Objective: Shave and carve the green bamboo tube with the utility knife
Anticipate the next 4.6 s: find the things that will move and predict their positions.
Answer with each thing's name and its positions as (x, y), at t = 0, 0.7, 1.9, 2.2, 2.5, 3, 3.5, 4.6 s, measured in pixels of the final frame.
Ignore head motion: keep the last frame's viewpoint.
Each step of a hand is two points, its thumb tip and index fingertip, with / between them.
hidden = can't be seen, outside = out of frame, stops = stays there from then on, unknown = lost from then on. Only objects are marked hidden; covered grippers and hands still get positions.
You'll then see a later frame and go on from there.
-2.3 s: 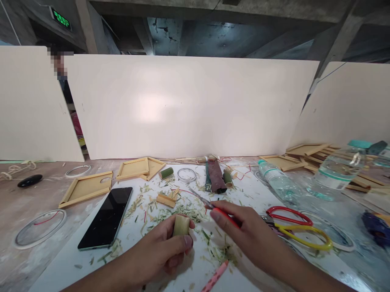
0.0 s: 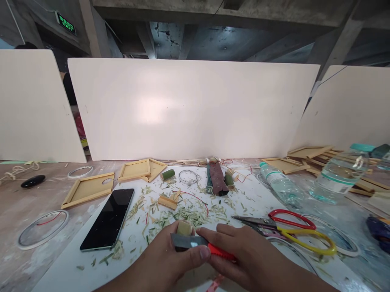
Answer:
shaved pale green bamboo tube: (184, 231) (182, 233) (176, 233) (178, 227) (177, 230) (183, 228) (179, 233) (195, 225)
red-handled utility knife: (210, 247) (212, 235) (205, 236) (212, 229) (208, 235) (208, 246) (209, 230) (242, 205)
left hand: (212, 246)/(194, 244) (202, 232)/(194, 242) (201, 222)/(185, 244) (199, 222)/(192, 231) (202, 226)/(191, 234) (210, 243)/(196, 233) (201, 223)/(189, 242) (207, 233)/(205, 216)
right hand: (207, 257)/(199, 244) (210, 240)/(199, 221) (208, 246)/(200, 219) (211, 231)/(201, 213) (213, 242)/(196, 219) (205, 257)/(190, 227) (208, 234)/(200, 212) (223, 197)/(238, 216)

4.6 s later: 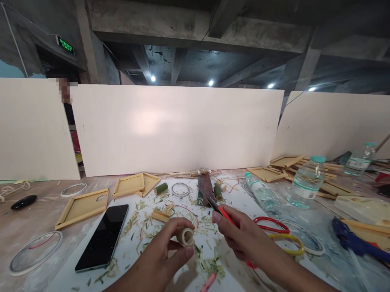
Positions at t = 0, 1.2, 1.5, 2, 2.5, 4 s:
shaved pale green bamboo tube: (185, 236) (177, 220) stops
red-handled utility knife: (224, 215) (206, 209) (201, 220) (202, 229) (202, 230) (202, 214)
left hand: (195, 243)/(195, 227) (184, 218)/(186, 220) (190, 223)/(184, 225) (192, 225)/(184, 225) (192, 222)/(181, 227) (188, 221)/(182, 222)
right hand: (208, 209)/(222, 226) (199, 195)/(198, 220) (195, 213)/(198, 236) (194, 234)/(210, 238) (195, 233)/(211, 238) (197, 206)/(203, 231)

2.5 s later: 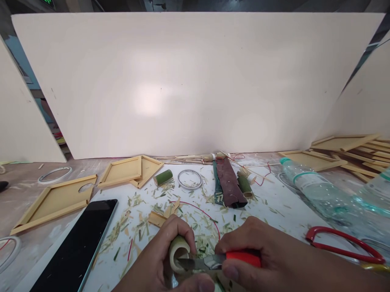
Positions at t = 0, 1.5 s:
red-handled utility knife: (227, 260) (229, 236)
left hand: (217, 274)/(191, 256) (208, 264)/(191, 243)
right hand: (216, 270)/(244, 275) (223, 224)/(230, 264)

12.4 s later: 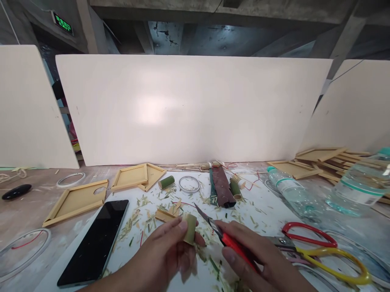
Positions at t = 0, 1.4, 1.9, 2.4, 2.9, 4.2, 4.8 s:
shaved pale green bamboo tube: (190, 229) (189, 244) (187, 245) (183, 248) (186, 246) (189, 240) (187, 248)
red-handled utility knife: hidden (220, 269) (217, 268) (218, 258) (219, 246) (222, 239) (220, 255)
left hand: (190, 219)/(197, 228) (215, 268)/(199, 261) (215, 260)/(202, 265) (214, 242)/(198, 260) (219, 260)/(199, 258) (203, 229)/(201, 247) (214, 244)/(203, 286)

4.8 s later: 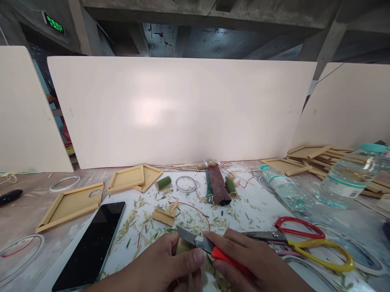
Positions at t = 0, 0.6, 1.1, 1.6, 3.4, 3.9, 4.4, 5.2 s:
shaved pale green bamboo tube: (183, 247) (181, 251) (185, 244) (181, 246) (182, 250) (182, 256) (181, 248) (188, 250)
red-handled utility knife: (216, 252) (216, 257) (214, 267) (217, 245) hidden (217, 261) (216, 247) (222, 228)
left hand: (210, 241)/(200, 283) (213, 257)/(195, 280) (215, 261)/(210, 270) (205, 239)/(197, 257) (211, 240)/(198, 264) (215, 274)/(205, 263) (210, 243)/(198, 259) (196, 232)/(203, 250)
right hand: (217, 258)/(200, 237) (216, 267)/(198, 245) (214, 277)/(198, 246) (218, 255)/(210, 237) unknown

